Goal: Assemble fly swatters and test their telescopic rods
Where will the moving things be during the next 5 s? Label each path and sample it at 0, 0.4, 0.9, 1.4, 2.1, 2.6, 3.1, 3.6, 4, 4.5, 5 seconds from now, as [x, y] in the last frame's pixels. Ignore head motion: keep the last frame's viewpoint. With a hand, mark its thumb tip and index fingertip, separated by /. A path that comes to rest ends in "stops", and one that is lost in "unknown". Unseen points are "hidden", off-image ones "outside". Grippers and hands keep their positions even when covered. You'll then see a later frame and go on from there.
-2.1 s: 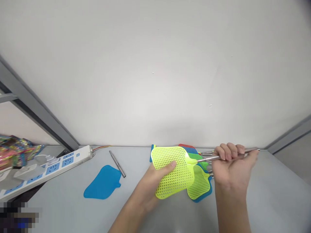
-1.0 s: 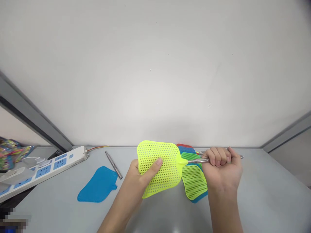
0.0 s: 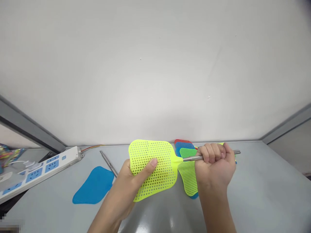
yellow mesh swatter head: [154, 168] [156, 170] [149, 173] [133, 181] [94, 189] [120, 185] [138, 191] [133, 191] [133, 200] [119, 232] outside
steel telescopic rod: [212, 155] [218, 158] [215, 159] [208, 167] [166, 161] [171, 160] [177, 164] [176, 161] [168, 169] [146, 164] [137, 161]
left hand: [158, 158]/[159, 150] [162, 158]/[161, 150] [157, 163]/[157, 151] [142, 171]/[148, 160] [96, 184]/[108, 169] [122, 180]/[126, 172] [137, 185]/[142, 176] [125, 179]/[118, 168] [151, 194]/[151, 178] [142, 188]/[143, 186] [136, 185]/[137, 177]
right hand: [226, 144]/[223, 159] [236, 146]/[230, 161] [235, 147]/[230, 163] [229, 158]/[222, 176] [185, 146]/[183, 157] [193, 138]/[186, 152] [198, 138]/[193, 155] [198, 138]/[193, 153] [188, 142]/[183, 155] [166, 142]/[155, 148] [161, 148]/[157, 152]

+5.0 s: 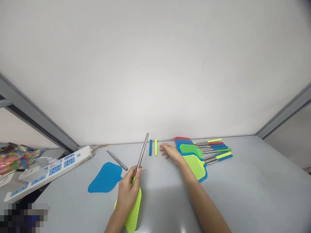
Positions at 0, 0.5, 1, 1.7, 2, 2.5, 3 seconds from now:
yellow mesh swatter head: [129, 208] [128, 211] [127, 211] [125, 201] stops
steel telescopic rod: [142, 153] [145, 154] [144, 154] [160, 163] [159, 162] stops
yellow handle grip: [156, 147] [159, 146] [158, 147] [178, 136] [178, 139] stops
left hand: [142, 172]/[143, 167] [142, 172]/[142, 168] [140, 172]/[141, 167] [149, 179]/[150, 172] stops
right hand: [162, 144]/[159, 147] [160, 153]/[161, 145] [163, 152]/[162, 145] [187, 130]/[183, 132] stops

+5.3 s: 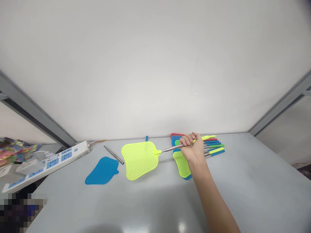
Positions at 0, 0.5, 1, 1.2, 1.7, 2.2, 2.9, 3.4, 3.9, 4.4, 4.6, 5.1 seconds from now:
yellow mesh swatter head: [140, 160] [139, 159] [139, 156] [139, 155] [139, 156] [134, 166] [138, 170] [142, 172] [149, 184] [155, 189] [151, 187] [148, 188]
steel telescopic rod: [180, 146] [180, 147] [181, 145] [181, 146] [181, 145] [178, 149] [183, 152] [182, 148] [181, 148] [187, 153] [184, 154] [179, 149]
yellow handle grip: [202, 139] [201, 140] [203, 139] [204, 140] [204, 140] [201, 142] [207, 144] [201, 139] [195, 132] [204, 135] [202, 137] [190, 135]
right hand: [192, 133]/[195, 140] [192, 133]/[194, 140] [193, 133]/[197, 140] [194, 133]/[197, 140] [194, 133]/[197, 139] [190, 135]/[193, 142] [197, 135]/[199, 147] [197, 130]/[195, 139] [203, 123]/[192, 134] [215, 121]/[197, 130] [214, 122]/[197, 132] [203, 121]/[178, 130]

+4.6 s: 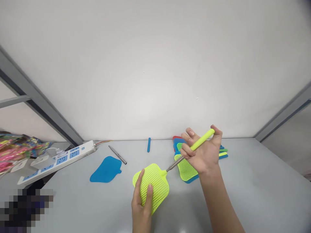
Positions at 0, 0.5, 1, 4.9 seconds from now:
yellow mesh swatter head: [152, 186] [149, 187] [146, 186] [154, 168]
steel telescopic rod: [185, 156] [180, 151] [179, 152] [191, 145]
yellow handle grip: [202, 140] [191, 138] [192, 140] [206, 136]
left hand: [151, 183]/[144, 172] [148, 184]/[140, 174] [145, 183]/[135, 173] unknown
right hand: [214, 126]/[198, 135] [204, 125]/[179, 133] [204, 126]/[183, 130] [219, 129]/[201, 129]

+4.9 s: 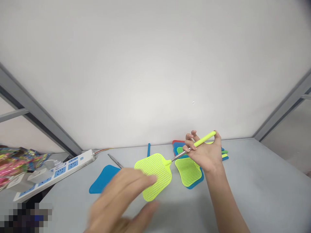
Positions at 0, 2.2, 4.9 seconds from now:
yellow mesh swatter head: [154, 175] [145, 189] [154, 173]
steel telescopic rod: [190, 149] [209, 171] [189, 152]
yellow handle grip: [204, 139] [233, 162] [201, 146]
right hand: [215, 131]/[198, 133] [253, 146]/[250, 169] [210, 138]/[209, 145]

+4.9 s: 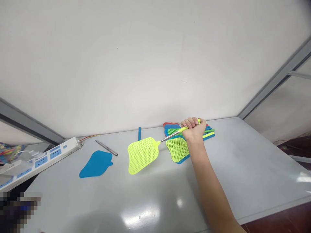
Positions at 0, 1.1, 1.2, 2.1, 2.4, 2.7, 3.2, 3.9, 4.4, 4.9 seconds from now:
yellow mesh swatter head: [143, 155] [142, 156] [142, 156] [137, 150] [135, 153] [126, 163] [123, 176] [127, 180] [126, 173] [126, 172]
steel telescopic rod: [178, 132] [178, 132] [178, 131] [173, 137] [172, 154] [167, 161] [166, 168] [168, 168] [166, 164] [166, 163]
yellow handle grip: [190, 126] [190, 126] [190, 125] [186, 133] [184, 155] [179, 160] [177, 166] [179, 167] [176, 162] [177, 161]
right hand: [198, 118]/[198, 125] [198, 118]/[197, 125] [198, 118]/[197, 125] [174, 130]/[174, 135] [166, 148]/[162, 152] [161, 156]/[157, 159] [155, 165]/[154, 172] [152, 169]/[156, 179] [149, 164]/[156, 172] [150, 163]/[157, 169]

